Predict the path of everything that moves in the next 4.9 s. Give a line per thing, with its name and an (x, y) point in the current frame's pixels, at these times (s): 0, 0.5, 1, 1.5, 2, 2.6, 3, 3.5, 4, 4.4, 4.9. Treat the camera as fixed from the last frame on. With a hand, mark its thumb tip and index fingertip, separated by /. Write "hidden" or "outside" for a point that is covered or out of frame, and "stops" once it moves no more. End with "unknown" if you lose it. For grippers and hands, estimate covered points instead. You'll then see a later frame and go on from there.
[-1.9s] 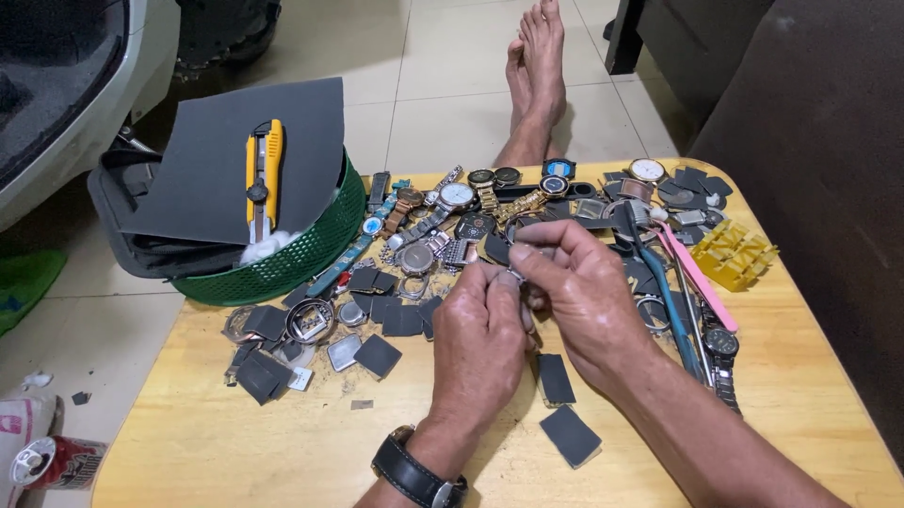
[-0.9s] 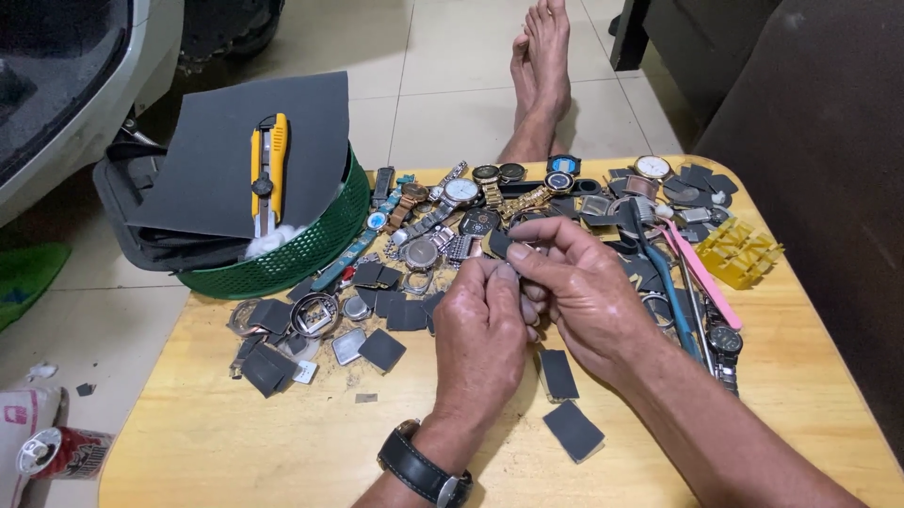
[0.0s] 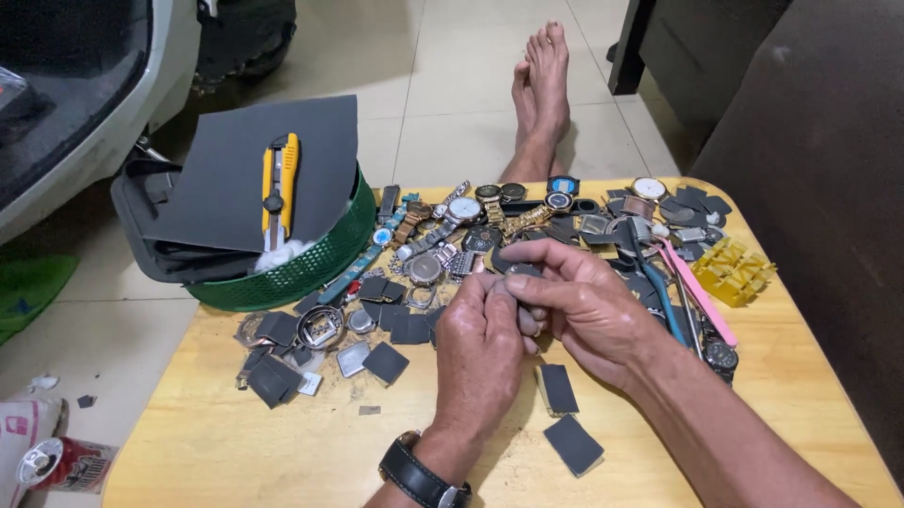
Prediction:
silver metal watch band: (520, 299) (522, 289) (524, 284) (516, 284) (520, 284) (520, 277) (518, 282) (523, 281) (521, 283) stops
left hand: (511, 287)/(528, 302) (520, 289)/(534, 309) (520, 294)/(533, 303) (500, 291)/(524, 295) (509, 288)/(529, 305) (504, 287)/(528, 290) (508, 287)/(527, 293) (507, 292)/(530, 295) (505, 295)/(526, 286) (508, 299)/(529, 283) (505, 298)/(522, 275)
right hand: (516, 283)/(501, 254) (519, 267)/(517, 249) (527, 259)/(525, 242) (518, 258)/(525, 235) (510, 256)/(514, 237) (520, 246)/(527, 237) (508, 250)/(519, 232) (517, 246)/(523, 238) (520, 249)/(526, 233) (522, 251)/(526, 237) (514, 261)/(525, 232)

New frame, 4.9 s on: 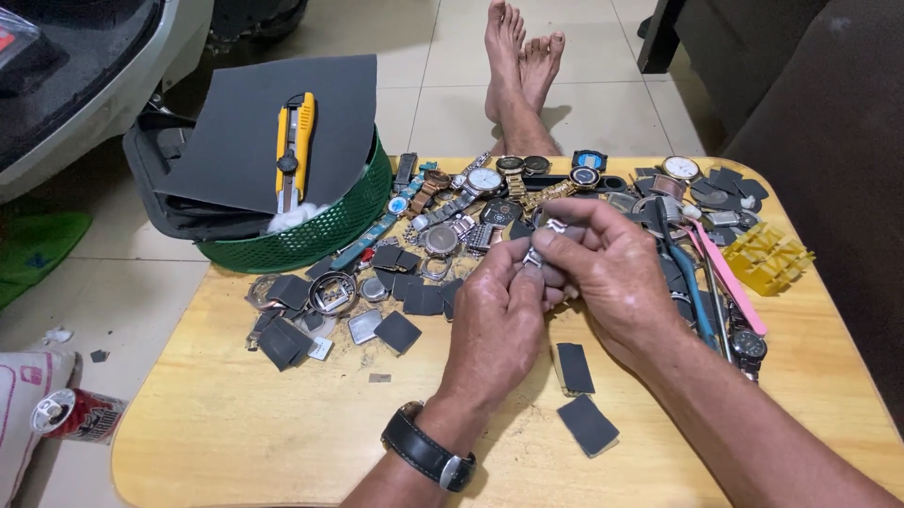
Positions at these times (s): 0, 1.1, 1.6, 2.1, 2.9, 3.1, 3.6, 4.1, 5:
silver metal watch band: (537, 254) (554, 263) (551, 263) (543, 262) (557, 246) (560, 262) (555, 248) (550, 264) (537, 258)
left hand: (525, 270)/(544, 249) (535, 276)/(558, 275) (534, 272)/(555, 272) (523, 277)/(547, 277) (530, 271)/(551, 273) (540, 276)/(559, 276) (526, 276)/(550, 268) (537, 278)/(560, 271) (518, 268)/(539, 263)
right hand: (537, 234)/(549, 204) (542, 234)/(547, 220) (547, 229)/(551, 215) (540, 237)/(554, 215) (539, 246)/(555, 208) (557, 233)/(567, 210) (534, 247)/(550, 208) (541, 233)/(545, 215) (539, 235)/(547, 222)

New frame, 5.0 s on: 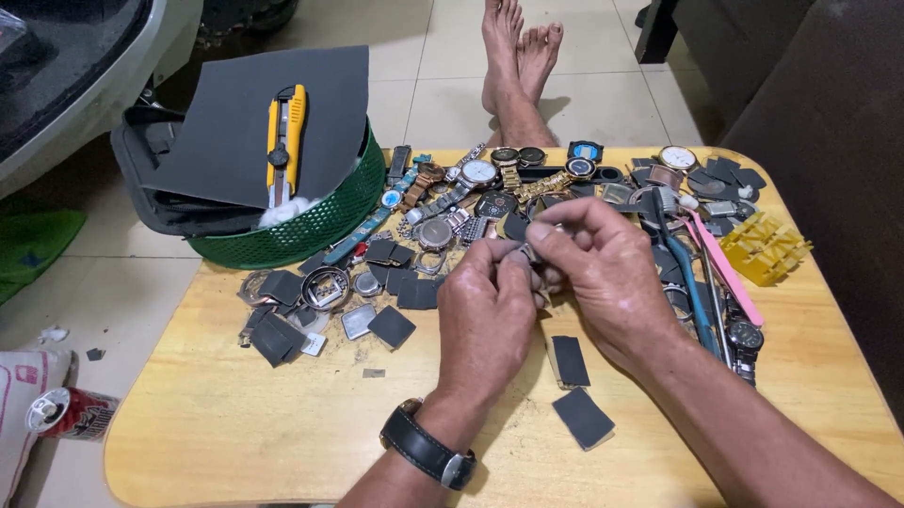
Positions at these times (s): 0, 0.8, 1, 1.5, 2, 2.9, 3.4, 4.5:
silver metal watch band: (530, 253) (528, 252) (533, 238) (528, 247) (548, 260) (533, 248) (545, 248) (542, 252)
left hand: (511, 262)/(532, 257) (508, 258)/(528, 254) (499, 255)/(519, 251) (512, 258)/(536, 261) (532, 269)/(552, 269) (521, 258)/(546, 261) (536, 269)/(559, 254) (535, 268)/(553, 257)
right hand: (532, 229)/(540, 216) (534, 229)/(546, 216) (522, 250)/(539, 201) (529, 233)/(556, 195) (537, 218)/(552, 212) (538, 220)/(557, 199) (533, 223)/(547, 203) (546, 218)/(545, 208)

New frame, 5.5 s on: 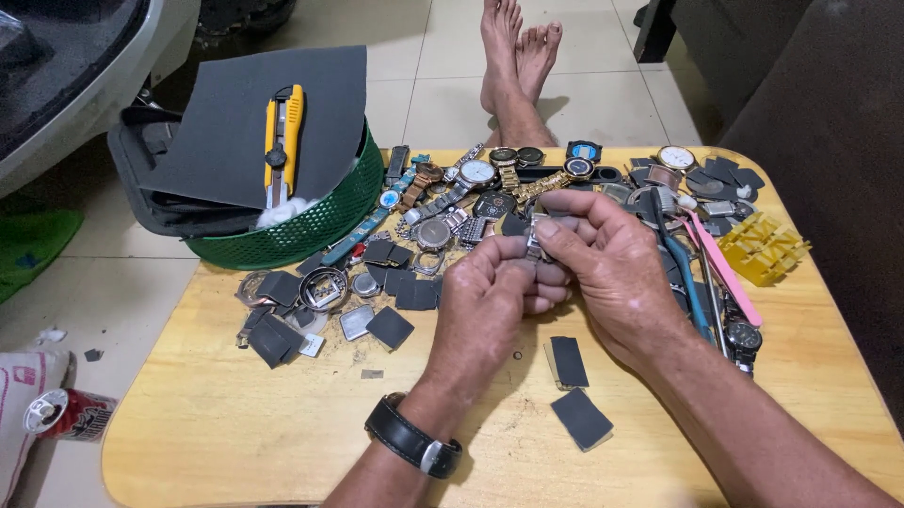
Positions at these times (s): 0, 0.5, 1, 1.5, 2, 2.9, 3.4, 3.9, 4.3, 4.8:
silver metal watch band: (537, 243) (546, 245) (555, 253) (545, 249) (548, 255) (540, 258) (523, 241) (533, 246) (533, 248) (523, 247)
small piece of sandpaper: hidden (551, 231) (549, 236) (538, 218) (545, 237) (537, 243) hidden hidden hidden hidden
left hand: (523, 267)/(546, 255) (543, 257)/(553, 265) (551, 265)/(553, 270) (544, 258)/(545, 268) (532, 264)/(545, 267) (520, 269)/(538, 271) (507, 250)/(533, 262) (520, 250)/(545, 263) (522, 252)/(549, 268) (505, 248)/(532, 260)
right hand: (546, 218)/(548, 194) (552, 210)/(559, 205) (553, 216)/(559, 198) (546, 217)/(544, 200) (544, 215)/(555, 209) (537, 227)/(539, 216) (524, 237)/(531, 202) (541, 218)/(555, 202) (542, 220)/(558, 212) (535, 227)/(541, 207)

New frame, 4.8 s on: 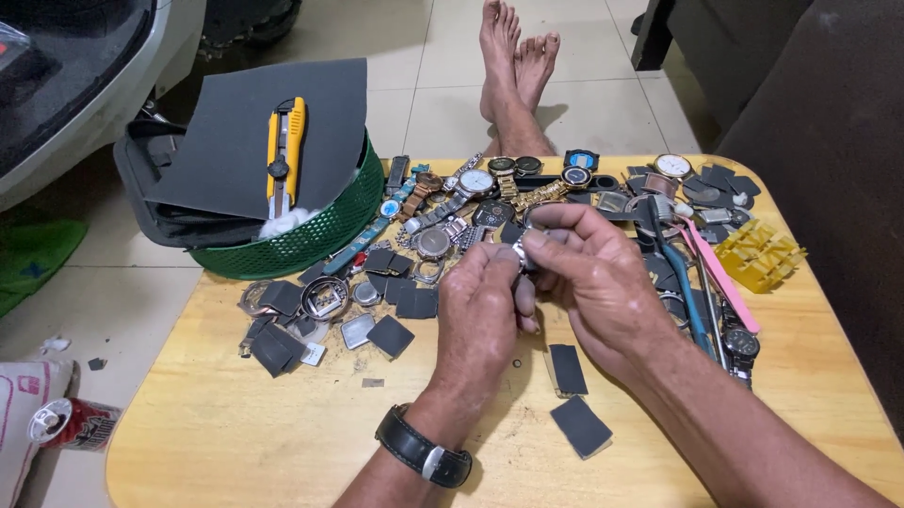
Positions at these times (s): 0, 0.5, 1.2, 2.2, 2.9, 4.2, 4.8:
silver metal watch band: (521, 254) (529, 250) (536, 264) (537, 264) (535, 268) (544, 270) (541, 274)
left hand: (504, 256)/(530, 268) (512, 259)/(538, 268) (524, 269)/(541, 275) (519, 269)/(538, 276) (512, 273)/(541, 278) (525, 273)/(542, 279) (511, 268)/(536, 275)
right hand: (533, 235)/(539, 215) (540, 225)/(546, 211) (522, 232)/(537, 216) (534, 233)/(539, 223) (528, 241)/(539, 228) (532, 240)/(531, 233) (524, 243)/(523, 232)

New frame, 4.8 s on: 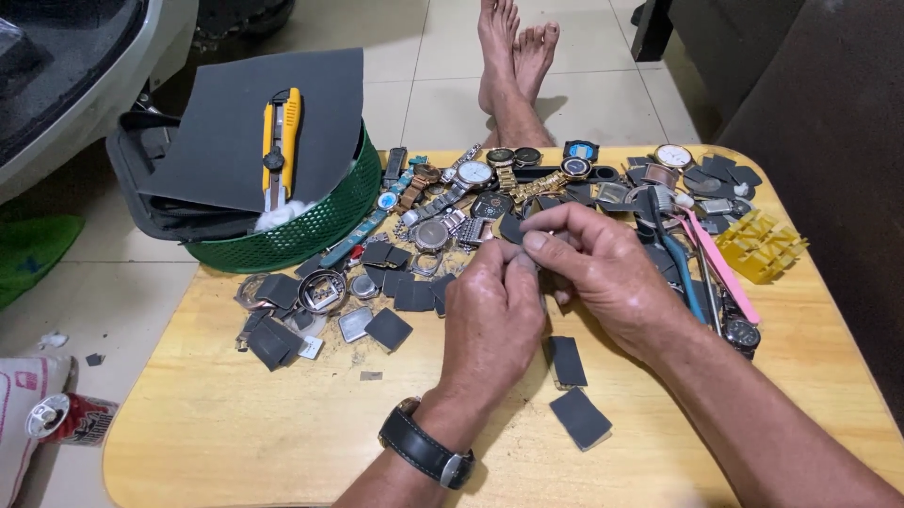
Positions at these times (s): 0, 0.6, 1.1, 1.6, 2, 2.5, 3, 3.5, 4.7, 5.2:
silver metal watch band: (541, 268) (548, 265) (541, 270) (555, 260) (548, 258) (544, 261) (529, 249) (528, 247) hidden (588, 269)
small piece of sandpaper: hidden (538, 246) (538, 240) (538, 240) (538, 239) (539, 238) (534, 228) (539, 208) hidden hidden
yellow utility knife: (278, 145) (278, 145) (278, 145) (278, 145) (278, 145) (278, 145) (278, 145) (278, 145) (271, 134) (260, 111)
left hand: (511, 262)/(536, 269) (523, 269)/(542, 275) (510, 261)/(532, 264) (534, 265)/(558, 274) (528, 263)/(550, 267) (523, 266)/(547, 275) (517, 252)/(531, 262) (518, 256)/(527, 259) (266, 158)/(240, 143) (263, 151)/(231, 133)
right hand: (524, 236)/(522, 226) (540, 229)/(540, 222) (528, 246)/(527, 221) (548, 216)/(561, 222) (546, 213)/(555, 215) (537, 215)/(540, 222) (542, 226)/(542, 215) (549, 205)/(559, 196) (514, 241)/(510, 240) (326, 210)/(327, 176)

